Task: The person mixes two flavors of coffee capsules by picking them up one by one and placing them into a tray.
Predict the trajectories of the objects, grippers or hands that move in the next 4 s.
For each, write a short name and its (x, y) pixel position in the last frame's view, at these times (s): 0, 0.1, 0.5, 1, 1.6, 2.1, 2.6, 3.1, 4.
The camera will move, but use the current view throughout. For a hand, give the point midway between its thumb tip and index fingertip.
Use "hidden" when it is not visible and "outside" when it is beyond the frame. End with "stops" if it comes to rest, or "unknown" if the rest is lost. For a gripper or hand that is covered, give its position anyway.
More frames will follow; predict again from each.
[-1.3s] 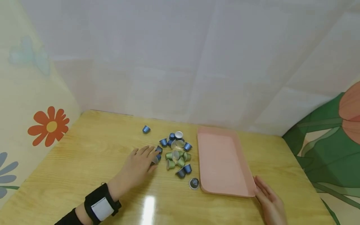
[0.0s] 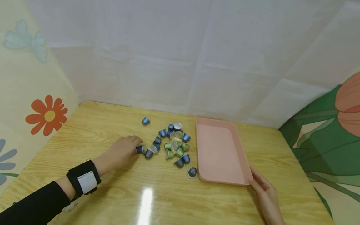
dark gray coffee capsule: hidden hidden (134, 148) (145, 140) (171, 142) (189, 143) (203, 151) (212, 163) (212, 168)
left hand: (147, 149) (145, 149) (144, 148) (156, 139) (182, 143) (200, 145) (213, 152) (223, 165) (222, 167)

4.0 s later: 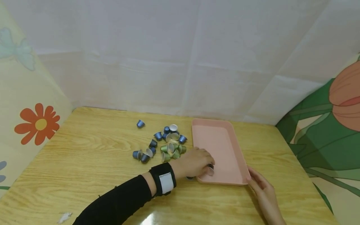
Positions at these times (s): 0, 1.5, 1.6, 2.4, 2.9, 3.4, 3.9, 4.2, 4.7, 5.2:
blue coffee capsule: (137, 154) hidden hidden (133, 153) (130, 153) (138, 148) (150, 148) (156, 147) (169, 148) (190, 157)
left hand: (220, 168) (158, 150) (156, 151) (142, 156) (141, 154) (149, 151) (162, 150) (167, 150) (180, 151) (201, 159)

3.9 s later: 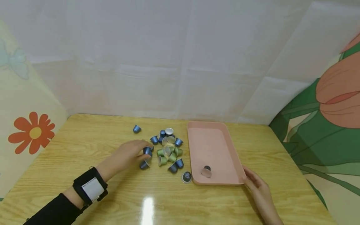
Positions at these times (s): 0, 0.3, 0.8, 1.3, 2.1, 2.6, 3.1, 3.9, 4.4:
blue coffee capsule: (147, 151) (152, 150) (166, 150) (187, 158) (198, 170) (203, 179) stops
dark gray coffee capsule: (145, 164) (137, 162) (137, 162) (137, 162) (137, 162) (137, 162) (137, 162) hidden hidden
left hand: (158, 153) (164, 152) (177, 153) (197, 161) (210, 173) (208, 171) (203, 166) (185, 149) (176, 141)

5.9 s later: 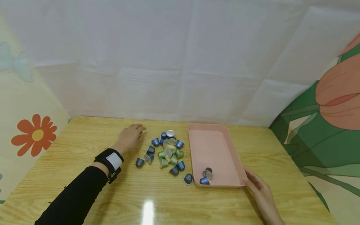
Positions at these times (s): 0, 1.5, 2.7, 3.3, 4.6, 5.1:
blue coffee capsule: hidden (136, 131) (173, 141) (194, 156) (200, 173) (198, 175)
left hand: (152, 132) (143, 130) (184, 141) (206, 156) (211, 174) (204, 171)

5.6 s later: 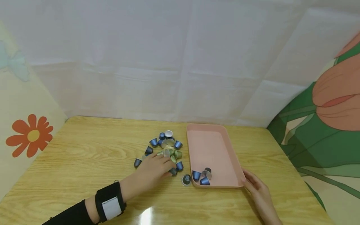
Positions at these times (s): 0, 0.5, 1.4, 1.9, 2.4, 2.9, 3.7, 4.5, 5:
dark gray coffee capsule: (138, 162) (138, 164) (138, 165) (139, 167) (149, 165) (171, 174) (195, 185) (212, 183) (219, 183)
left hand: (181, 171) (160, 170) (142, 165) (143, 167) (156, 165) (180, 172) (206, 184) (219, 181) (226, 182)

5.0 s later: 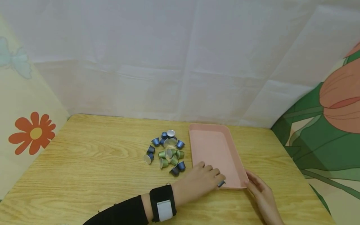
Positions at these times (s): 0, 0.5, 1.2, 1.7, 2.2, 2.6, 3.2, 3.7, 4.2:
left hand: (229, 184) (232, 181) (234, 179) (222, 171) (199, 164) (184, 160) (163, 159) (157, 162) (159, 162)

